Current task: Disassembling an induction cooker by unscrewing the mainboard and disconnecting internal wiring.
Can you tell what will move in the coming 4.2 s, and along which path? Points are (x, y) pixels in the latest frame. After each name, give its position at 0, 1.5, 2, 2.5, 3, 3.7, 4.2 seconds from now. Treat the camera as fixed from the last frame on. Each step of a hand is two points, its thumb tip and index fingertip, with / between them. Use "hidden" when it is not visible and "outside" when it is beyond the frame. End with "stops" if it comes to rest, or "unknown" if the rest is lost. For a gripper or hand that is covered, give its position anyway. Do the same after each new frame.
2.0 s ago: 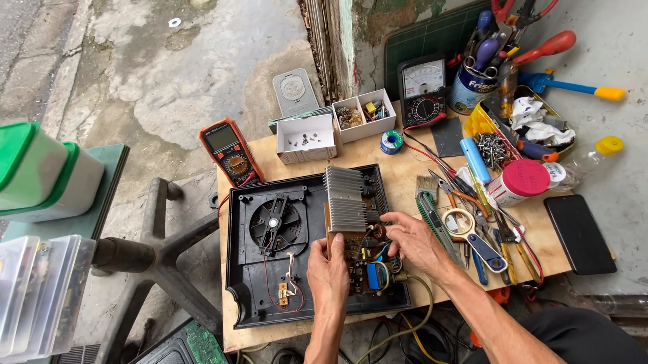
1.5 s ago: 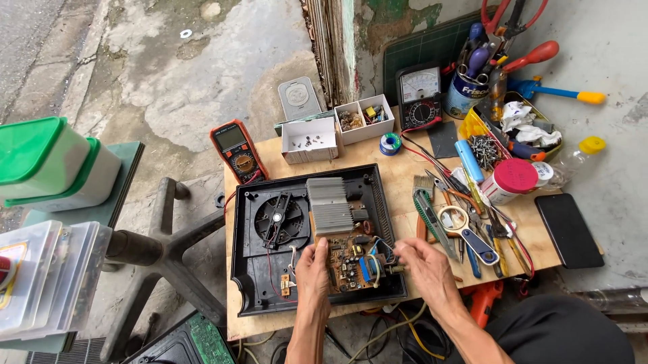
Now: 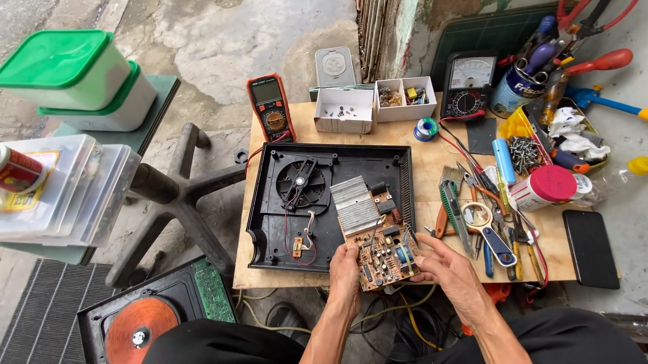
left hand: (352, 247)/(359, 254) (363, 230)/(367, 235) (362, 229)/(367, 234) (360, 238)/(366, 241) (359, 237)/(366, 238) (412, 272)/(404, 235) (413, 274)/(413, 239)
right hand: (416, 257)/(415, 236) (430, 270)/(430, 263) (432, 265)/(435, 244) (411, 263)/(427, 241) (411, 265)/(418, 242) (427, 276)/(437, 254) (425, 276)/(424, 267)

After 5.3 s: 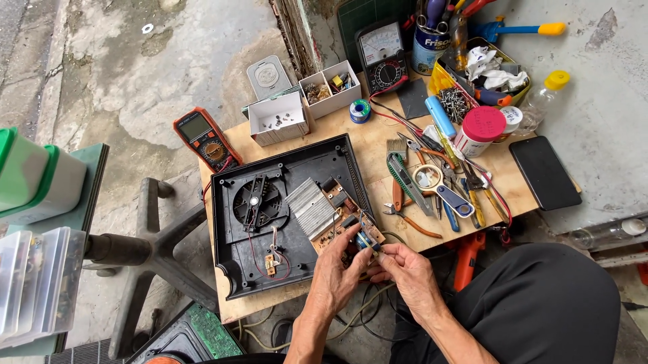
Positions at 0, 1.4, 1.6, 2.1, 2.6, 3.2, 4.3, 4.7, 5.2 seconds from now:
orange-handled needle-nose pliers: (423, 153) (423, 153) (423, 153) (423, 153) (423, 153) (426, 143) (416, 288) (409, 287) (408, 286)
left hand: (368, 249)/(360, 223) (375, 255)/(362, 223) (377, 255)/(362, 223) (376, 254)/(359, 223) (380, 256)/(359, 223) (375, 275)/(386, 272) (371, 262)/(386, 252) (373, 261)/(385, 256) (372, 262)/(387, 259)
right hand: (377, 255)/(371, 251) (388, 250)/(379, 251) (405, 240)/(399, 247) (402, 227)/(405, 203) (433, 185)/(434, 172) (422, 149)/(427, 142) (415, 301)/(425, 317) (409, 299)/(419, 316) (409, 298)/(417, 316)

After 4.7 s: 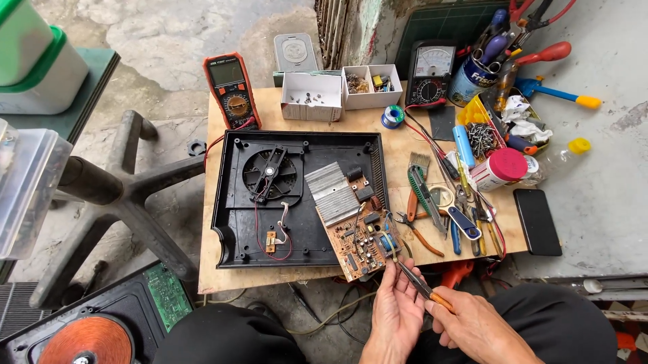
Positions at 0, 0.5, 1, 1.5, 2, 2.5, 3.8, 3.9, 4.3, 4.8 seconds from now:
brown circuit board with silver heatsink: (349, 221) (349, 221) (349, 221) (349, 221) (349, 221) (352, 215) (374, 213) (378, 212) (388, 211) (341, 221)
orange-handled needle-nose pliers: (427, 292) (426, 291) (425, 283) (425, 280) (429, 282) (437, 254) (433, 234) (438, 239) (442, 231) (402, 262)
left hand: (391, 261)/(402, 259) (390, 261)/(403, 262) (391, 262)/(401, 262) (392, 264)/(404, 262) (392, 263)/(403, 262) (394, 272)/(390, 228) (413, 216)/(407, 207) (419, 216)/(408, 215) (424, 208)/(413, 211) (387, 245)/(389, 221)
right hand: (429, 303)/(435, 322) (429, 303)/(433, 322) (434, 296)/(444, 315) (434, 292)/(444, 314) (440, 294)/(452, 313) (415, 259)/(418, 258) (411, 238)/(409, 232) (417, 237)/(414, 231) (427, 227)/(418, 222) (382, 266)/(383, 261)

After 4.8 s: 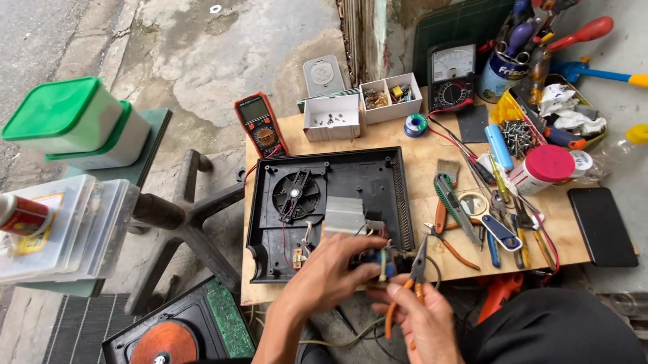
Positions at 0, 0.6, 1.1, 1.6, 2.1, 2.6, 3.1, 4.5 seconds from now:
brown circuit board with silver heatsink: (354, 243) (346, 255) (340, 238) (336, 246) (342, 249) (340, 247) (351, 249) (349, 245)
orange-handled needle-nose pliers: (412, 284) (396, 298) (452, 243) (450, 228) stops
olive-grey power cord: (436, 268) (436, 268) (436, 268) (431, 278) (433, 281) (434, 280) (416, 296) (391, 308)
left hand: (377, 270)/(384, 245) (294, 285)/(324, 276) (314, 273)/(319, 262) (310, 277)/(317, 263) (313, 277)/(321, 268) (310, 277)/(321, 264) (318, 279)/(327, 269) (319, 283)/(328, 271)
right hand: (391, 288)/(393, 283) (375, 305)/(380, 304) (439, 253)/(439, 249) (406, 245)/(411, 250) (413, 261)/(412, 261) (415, 261)/(413, 257) (396, 257)/(392, 252) (386, 285)/(375, 282)

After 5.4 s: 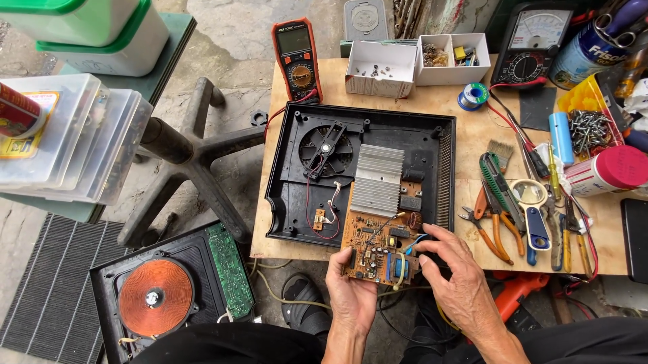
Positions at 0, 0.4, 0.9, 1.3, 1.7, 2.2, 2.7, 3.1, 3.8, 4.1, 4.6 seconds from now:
right hand: (422, 261)/(412, 247) (425, 258)/(414, 244) (424, 259)/(414, 241) (423, 258)/(413, 242) (423, 256)/(413, 241) (423, 254)/(414, 241) (422, 253)/(414, 241) (422, 255)/(412, 241) (420, 256)/(411, 238) (420, 256)/(411, 239) (440, 269)/(436, 255)

